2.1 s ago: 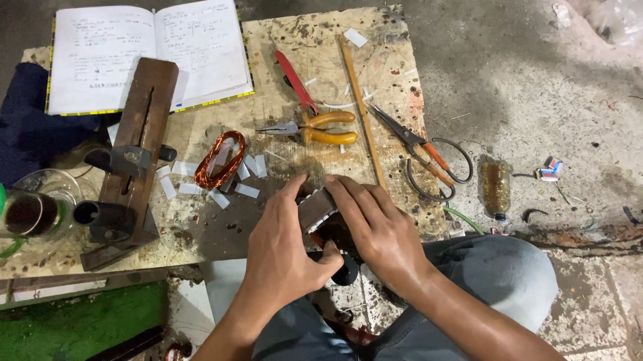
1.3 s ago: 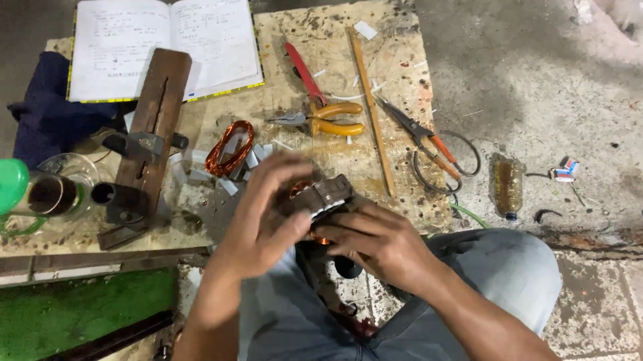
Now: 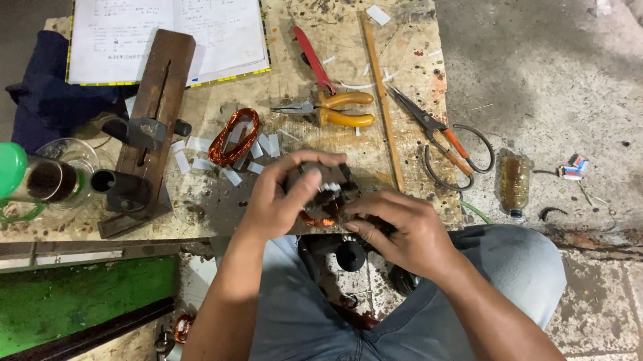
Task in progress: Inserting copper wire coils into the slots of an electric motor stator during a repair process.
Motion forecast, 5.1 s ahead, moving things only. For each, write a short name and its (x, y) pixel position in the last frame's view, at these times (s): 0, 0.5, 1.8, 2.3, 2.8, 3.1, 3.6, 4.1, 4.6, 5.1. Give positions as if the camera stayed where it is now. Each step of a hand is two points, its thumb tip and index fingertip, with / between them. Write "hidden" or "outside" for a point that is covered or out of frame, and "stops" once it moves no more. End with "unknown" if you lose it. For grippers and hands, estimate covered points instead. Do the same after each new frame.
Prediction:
motor stator with copper coil: (323, 189) (315, 180) (313, 189) (309, 186) (310, 187) (311, 182) (314, 189) (311, 182) (308, 183) (312, 177)
left hand: (319, 179)/(339, 164) (296, 151)/(325, 149) (301, 168)/(319, 161) (302, 163)/(320, 157) (303, 158)/(325, 152) (295, 153)/(318, 155) (303, 164)/(323, 168) (296, 148)/(316, 154) (298, 150)/(320, 153) (297, 143)/(321, 146)
right hand: (349, 226)/(345, 215) (334, 237)/(316, 227) (333, 241)/(335, 224) (343, 222)/(339, 210) (316, 227)/(304, 219) (310, 224)/(304, 207) (320, 225)/(307, 221) (318, 208)/(313, 215) (334, 210)/(319, 217) (346, 199)/(321, 216)

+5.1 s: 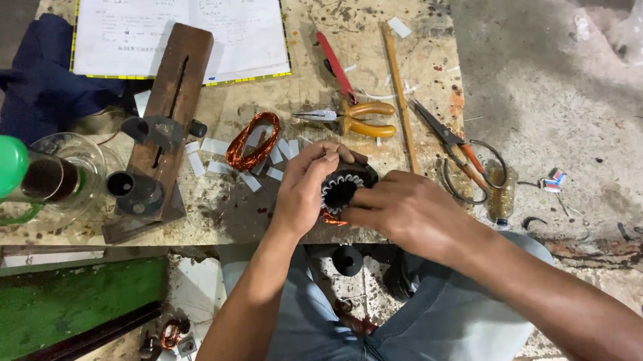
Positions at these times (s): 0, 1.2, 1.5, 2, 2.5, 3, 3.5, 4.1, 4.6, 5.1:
motor stator with copper coil: (344, 188) (347, 183) (351, 185) (357, 203) (354, 198) (351, 195) stops
left hand: (335, 153)/(355, 158) (330, 152)/(350, 158) (332, 154)/(353, 158) (350, 186)/(364, 179) (339, 196)/(349, 152) (343, 228)/(347, 156) (344, 225)/(345, 156) (347, 218)/(339, 153) (347, 215)/(341, 152) (336, 196)/(340, 152)
right hand: (374, 210)/(349, 226) (351, 213)/(343, 219) (350, 221)/(348, 216) (368, 226)/(393, 160) (360, 210)/(363, 157) (363, 221)/(368, 145) (364, 222)/(372, 140) (350, 217)/(361, 142) (370, 227)/(390, 146) (380, 207)/(372, 198)

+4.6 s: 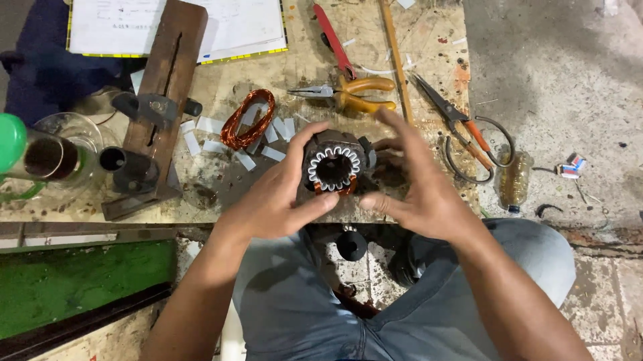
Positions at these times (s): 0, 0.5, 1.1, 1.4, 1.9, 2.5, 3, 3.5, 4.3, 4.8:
left hand: (334, 190)/(329, 125) (321, 170)/(329, 126) (322, 161)/(331, 120) (322, 162)/(330, 118) (322, 163)/(330, 119) (319, 169)/(318, 120) (321, 169)/(315, 124) (320, 173)/(316, 128) (348, 194)/(321, 127) (358, 201)/(323, 128)
right hand: (358, 202)/(380, 118) (374, 185)/(364, 174) (356, 192)/(338, 189) (355, 188)/(338, 186) (351, 193)/(338, 190) (331, 198)/(335, 189) (344, 196)/(337, 186) (342, 196)/(334, 190) (367, 178)/(383, 127) (390, 162)/(388, 134)

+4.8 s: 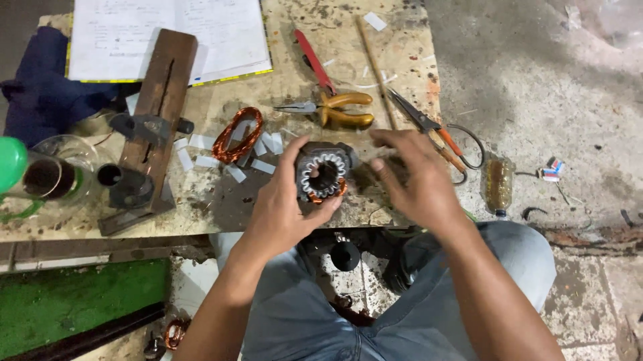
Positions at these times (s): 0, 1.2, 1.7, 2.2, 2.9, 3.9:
motor stator with copper coil: (323, 173) (320, 173) (332, 188) (333, 201) (334, 197) (326, 194)
thin bamboo sliver: (374, 154) (323, 268) (395, 244) (394, 217) (385, 162) (387, 191)
left hand: (342, 202)/(308, 137) (303, 184)/(304, 141) (347, 231)/(328, 167) (351, 242)/(334, 181) (354, 207)/(355, 161) (343, 203)/(355, 165)
right hand: (371, 167)/(368, 142) (310, 271)/(300, 283) (380, 247)/(358, 224) (395, 227)/(379, 205) (374, 163)/(355, 143) (341, 234)/(332, 223)

